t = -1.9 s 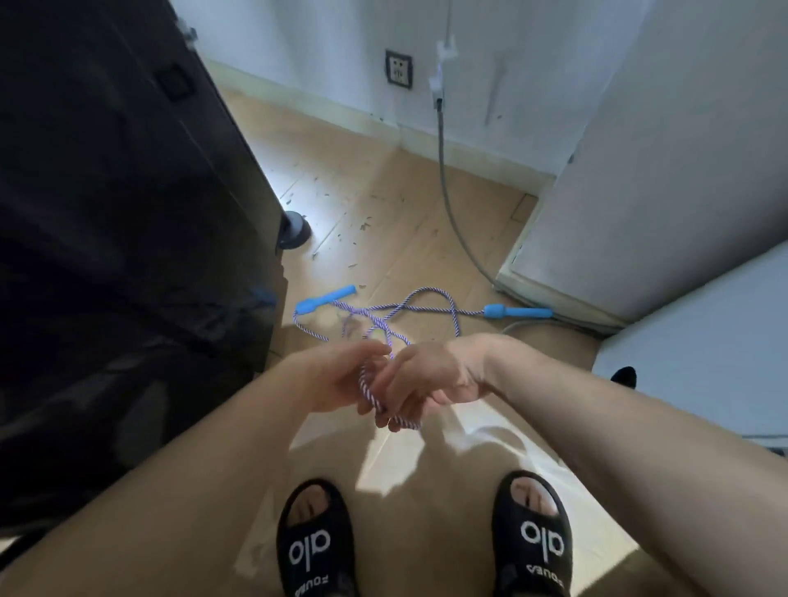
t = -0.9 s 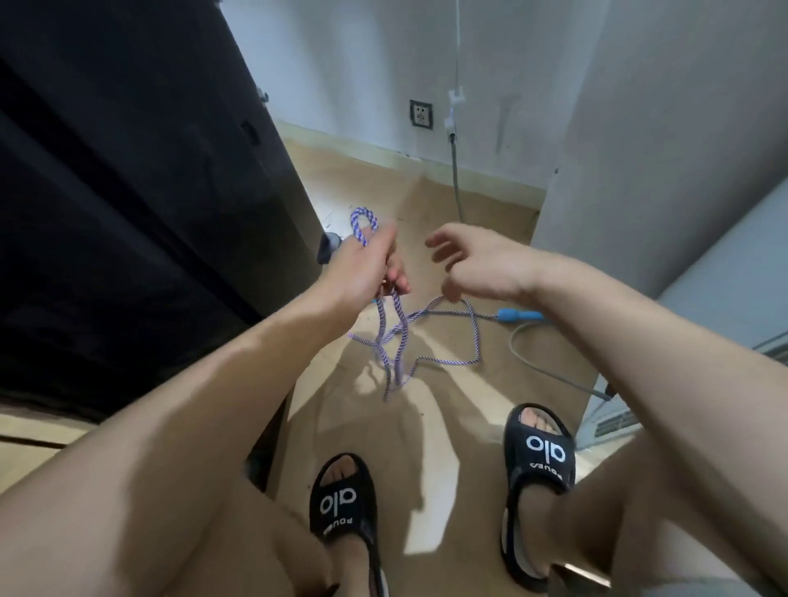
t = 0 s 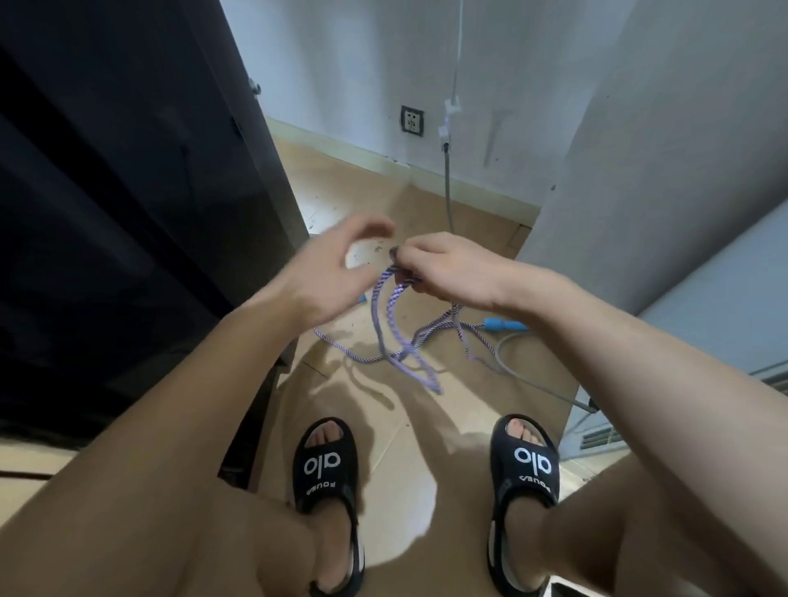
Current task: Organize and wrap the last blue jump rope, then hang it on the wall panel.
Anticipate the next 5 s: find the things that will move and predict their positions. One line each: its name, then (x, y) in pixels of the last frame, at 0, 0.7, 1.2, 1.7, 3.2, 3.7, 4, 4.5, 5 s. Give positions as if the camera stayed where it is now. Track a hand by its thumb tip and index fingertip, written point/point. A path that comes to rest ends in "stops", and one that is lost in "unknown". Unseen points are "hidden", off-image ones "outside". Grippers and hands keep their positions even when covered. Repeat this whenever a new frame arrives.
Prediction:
purple-white jump rope with blue handles: (401, 314) (398, 308) (410, 311) (411, 324) (408, 277) (383, 278) (383, 283) (391, 281) (404, 276)
left hand: (375, 277)/(394, 226) (413, 296)/(407, 286) (387, 334)/(371, 305) (408, 320)/(418, 281) (403, 278)/(380, 303) (399, 291)/(382, 316) (342, 330)/(324, 340) (373, 301)/(349, 319) (384, 277)/(355, 299)
right hand: (393, 248)/(410, 281) (409, 231)/(429, 278) (423, 236)/(449, 280) (399, 251)/(424, 290) (388, 230)/(423, 289) (381, 231)/(423, 282) (429, 223)/(478, 264) (415, 240)/(461, 278) (413, 243)/(463, 282)

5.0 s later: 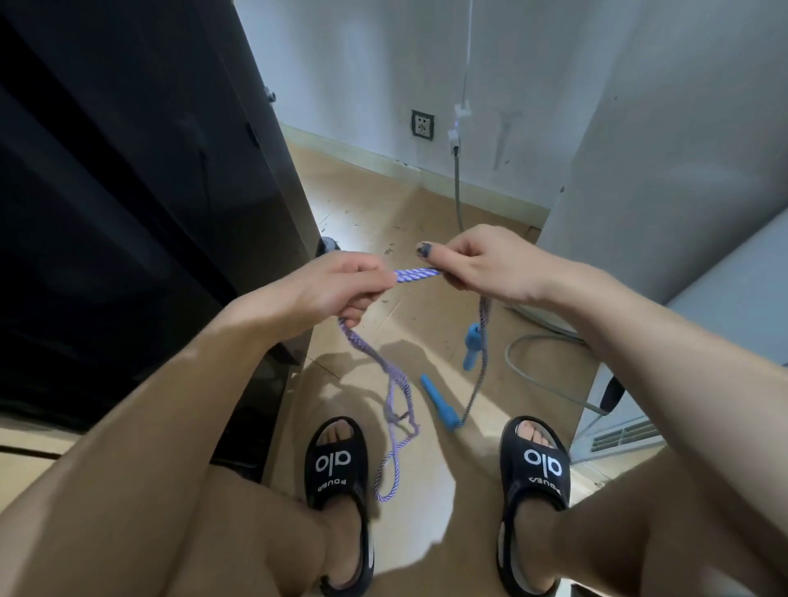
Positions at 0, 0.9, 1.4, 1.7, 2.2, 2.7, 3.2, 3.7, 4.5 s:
purple-white jump rope with blue handles: (412, 276) (402, 292) (411, 285) (401, 287) (397, 295) (403, 287) (402, 291) (424, 285) (433, 334)
left hand: (393, 277)/(365, 297) (399, 286)/(395, 313) (395, 284)/(369, 300) (388, 286)/(382, 304) (336, 301)/(341, 320) (392, 280)/(384, 298) (345, 314)/(332, 330) (417, 282)/(398, 305) (422, 286)/(439, 297)
right hand: (421, 243)/(470, 281) (416, 236)/(465, 274) (416, 258)/(469, 284) (418, 257)/(468, 287) (432, 252)/(484, 282) (410, 263)/(459, 296) (433, 263)/(480, 292) (409, 254)/(444, 290) (413, 250)/(444, 284)

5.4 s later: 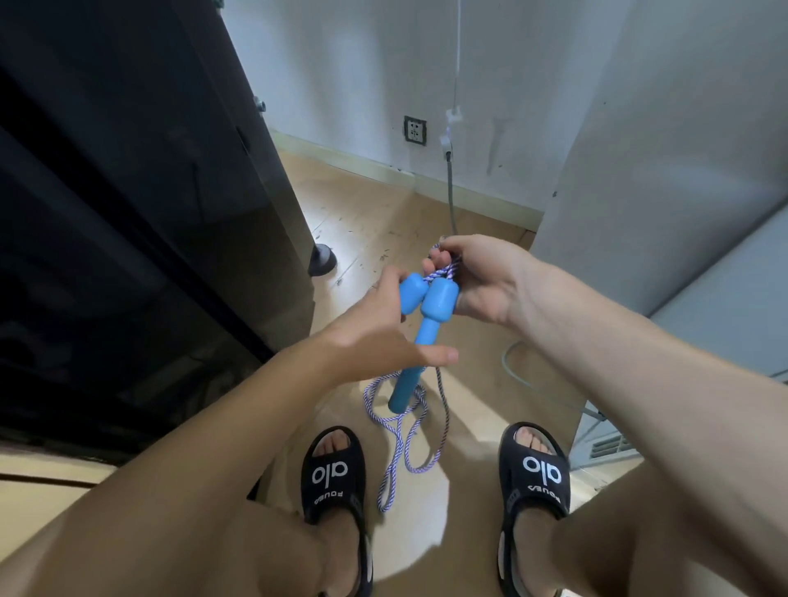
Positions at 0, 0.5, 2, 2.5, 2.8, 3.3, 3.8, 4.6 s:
purple-white jump rope with blue handles: (428, 322) (422, 293) (383, 228) (386, 328) (398, 320) (398, 296) (368, 244) (421, 372)
left hand: (459, 349)/(419, 289) (390, 320)/(393, 300) (382, 275)/(367, 276) (371, 330)/(366, 320) (378, 330)/(362, 332) (382, 330)/(349, 335) (369, 293)/(345, 301) (379, 354)/(380, 343)
right hand: (438, 246)/(443, 246) (462, 248)/(488, 225) (430, 231)/(432, 252) (392, 317)/(412, 338) (409, 311)/(433, 335) (413, 318)/(411, 279) (401, 280)/(407, 254) (415, 345)/(424, 348)

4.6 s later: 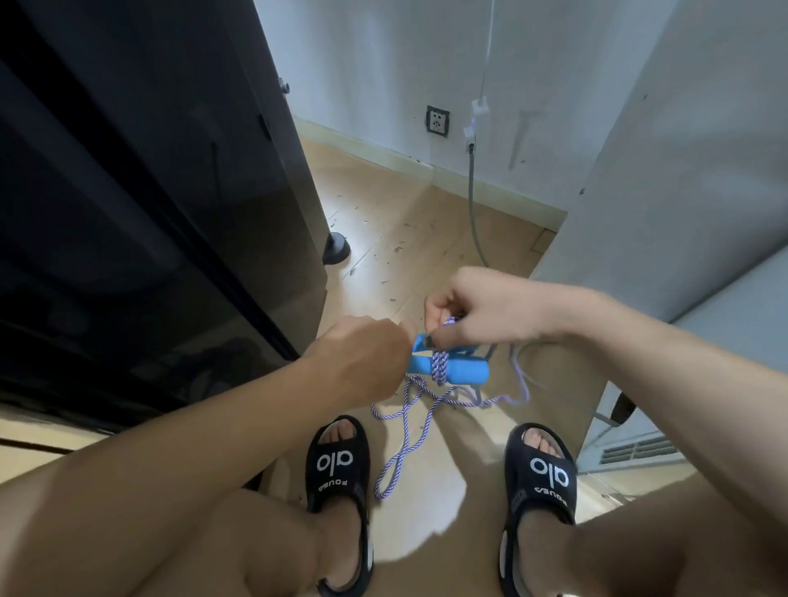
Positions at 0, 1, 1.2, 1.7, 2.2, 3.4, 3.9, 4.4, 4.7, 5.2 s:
purple-white jump rope with blue handles: (437, 366) (380, 277) (387, 296) (472, 360) (382, 260) (480, 388) (460, 305) (448, 287) (398, 249) (394, 315)
left hand: (395, 345)/(396, 333) (357, 304)/(347, 306) (354, 315)/(345, 307) (432, 358)/(430, 339) (368, 299)/(357, 300) (486, 408)/(436, 379) (451, 303)/(419, 353) (439, 331)/(410, 298) (381, 294)/(375, 280) (355, 325)/(354, 318)
right hand: (433, 338)/(442, 341) (399, 329)/(408, 361) (409, 282)/(436, 314) (421, 278)/(477, 303) (400, 312)/(432, 343) (411, 310)/(461, 326) unknown

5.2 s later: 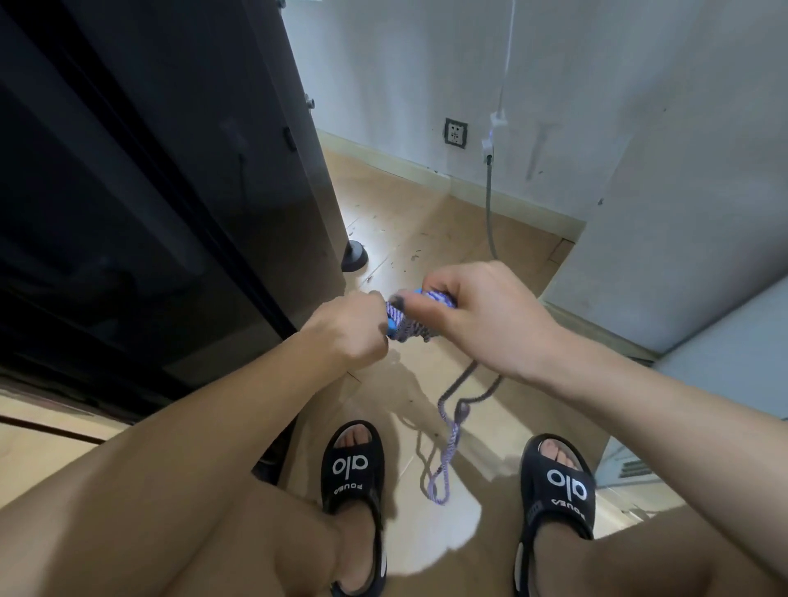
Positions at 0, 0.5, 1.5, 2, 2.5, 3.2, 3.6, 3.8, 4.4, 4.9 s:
purple-white jump rope with blue handles: (412, 320) (496, 368) (467, 317) (362, 254) (387, 283) (482, 366) (384, 251) (368, 260) (423, 324) (466, 368)
left hand: (374, 330)/(373, 323) (513, 397)/(460, 396) (443, 366)/(429, 326) (370, 308)/(351, 291) (362, 308)/(355, 290) (486, 397)/(453, 346) (389, 296)/(376, 274) (372, 300)/(361, 282) (392, 328)/(392, 303) (475, 391)/(444, 360)
right hand: (395, 292)/(452, 326) (421, 252)/(469, 274) (466, 311)/(482, 311) (406, 320)/(429, 336) (409, 321)/(429, 352) (449, 264)/(490, 293) (430, 300)/(452, 336) (407, 316)/(433, 344) (415, 271)/(472, 286) (413, 282)/(472, 291)

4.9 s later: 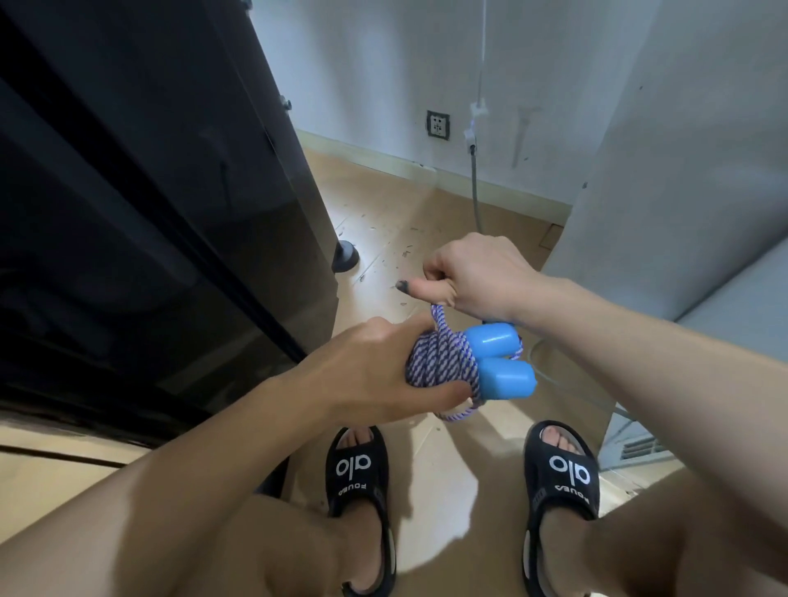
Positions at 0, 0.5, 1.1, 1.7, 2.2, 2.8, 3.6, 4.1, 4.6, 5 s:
purple-white jump rope with blue handles: (456, 363) (316, 238) (377, 287) (466, 327) (377, 265) (409, 312) (408, 325) (391, 326) (372, 331) (367, 334)
left hand: (464, 386)/(432, 356) (303, 219)/(333, 271) (397, 297)/(363, 294) (477, 356)/(457, 331) (381, 255)/(375, 298) (425, 307)/(414, 298) (418, 287)/(421, 323) (400, 282)/(404, 331) (383, 286)/(394, 349) (377, 291)/(394, 353)
right hand: (398, 280)/(458, 285) (422, 288)/(439, 329) (410, 264)/(449, 298) (423, 251)/(474, 269) (419, 256)/(470, 281) (418, 248)/(447, 288) (424, 250)/(444, 272) (421, 263)/(422, 258) (430, 302)/(418, 289) (420, 296)/(415, 286)

